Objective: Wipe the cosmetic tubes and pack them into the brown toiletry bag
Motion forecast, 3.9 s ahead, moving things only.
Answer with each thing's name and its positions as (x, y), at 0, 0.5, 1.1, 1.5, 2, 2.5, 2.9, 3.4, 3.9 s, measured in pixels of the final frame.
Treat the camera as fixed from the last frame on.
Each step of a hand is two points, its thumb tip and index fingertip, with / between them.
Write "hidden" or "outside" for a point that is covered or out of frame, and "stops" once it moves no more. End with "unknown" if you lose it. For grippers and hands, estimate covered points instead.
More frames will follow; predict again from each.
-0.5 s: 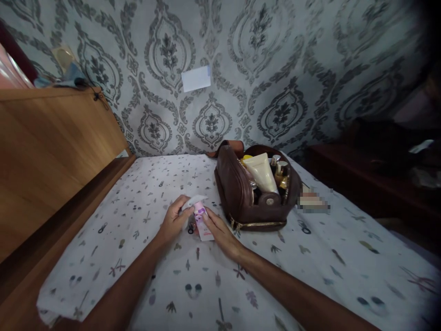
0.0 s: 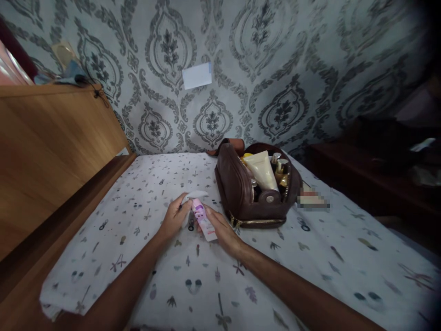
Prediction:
pink and white cosmetic tube: (204, 221) (205, 219) (205, 217) (204, 214) (201, 216) (197, 211) (195, 215) (194, 217) (203, 214)
white wet wipe: (193, 198) (205, 203) (194, 206) (195, 208) (195, 207) (187, 213) (191, 204) (187, 211) hidden
left hand: (192, 200)/(197, 200) (200, 209)/(207, 199) (200, 207)/(198, 211) (206, 213)/(203, 209) (202, 213)/(203, 205) (196, 209)/(190, 218) (186, 201)/(196, 200) (190, 202)/(185, 213) (202, 218)/(205, 206)

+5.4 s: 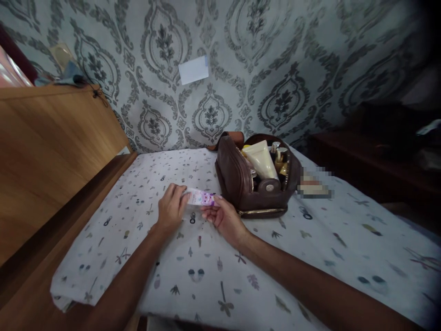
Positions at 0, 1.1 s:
pink and white cosmetic tube: (200, 198) (194, 210)
left hand: (188, 194)/(189, 191) (182, 186)/(184, 189)
right hand: (212, 194)/(209, 201) (199, 215)/(190, 200)

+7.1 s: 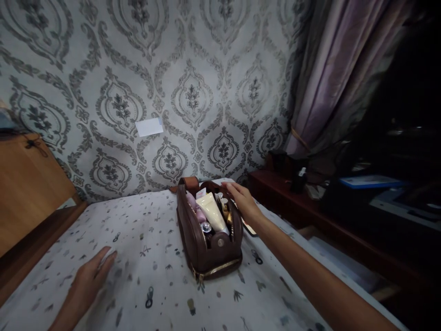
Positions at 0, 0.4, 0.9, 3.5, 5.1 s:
white wet wipe: (107, 265) (100, 270) (94, 263) (88, 251) (88, 251)
brown leather toiletry bag: (210, 232) (210, 232) (210, 232) (217, 232) (220, 230)
left hand: (113, 253)/(112, 248) (95, 274)/(98, 261) (85, 265)/(96, 255) (191, 178)/(191, 181) unknown
right hand: (224, 183)/(219, 186) (220, 188)/(214, 186) (219, 188)/(215, 187) (203, 182)/(200, 180) (203, 183)/(199, 179)

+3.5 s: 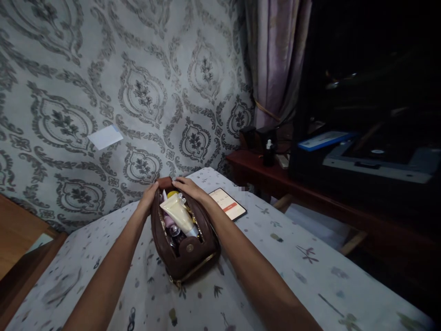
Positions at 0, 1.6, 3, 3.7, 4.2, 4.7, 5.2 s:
brown leather toiletry bag: (185, 234) (184, 232) (184, 232) (182, 234) (180, 231) (178, 231) (173, 235)

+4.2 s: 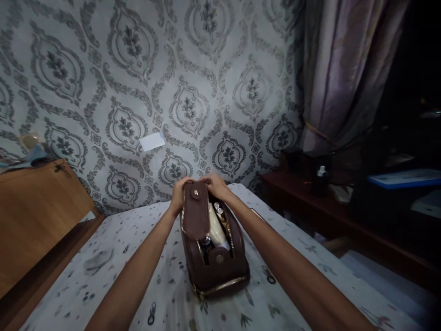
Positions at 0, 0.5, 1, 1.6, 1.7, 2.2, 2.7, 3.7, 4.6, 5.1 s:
left hand: (193, 189)/(195, 183) (193, 193)/(197, 183) (193, 194)/(195, 186) (187, 223)/(189, 231) (199, 240)/(199, 250) (210, 249)/(200, 259) (209, 251)/(201, 263) (196, 253)/(190, 251) (193, 211)/(186, 201) (182, 196)/(182, 202)
right hand: (201, 186)/(196, 183) (201, 190)/(197, 185) (211, 193)/(207, 189) (210, 201)/(209, 195) (209, 201)/(209, 196) (235, 223)/(226, 217) (226, 258)/(227, 267) (232, 253)/(229, 248) (208, 197)/(202, 198) (200, 202)/(201, 198)

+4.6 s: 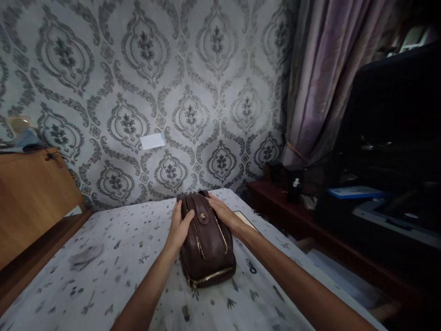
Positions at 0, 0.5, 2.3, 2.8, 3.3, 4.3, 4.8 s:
left hand: (192, 209)/(183, 200) (181, 194)/(180, 201) (184, 189)/(183, 190) (183, 188)/(182, 191) (184, 187)/(183, 190) (198, 188)/(196, 190) (196, 183)/(195, 185)
right hand: (206, 197)/(199, 198) (197, 201)/(197, 198) stops

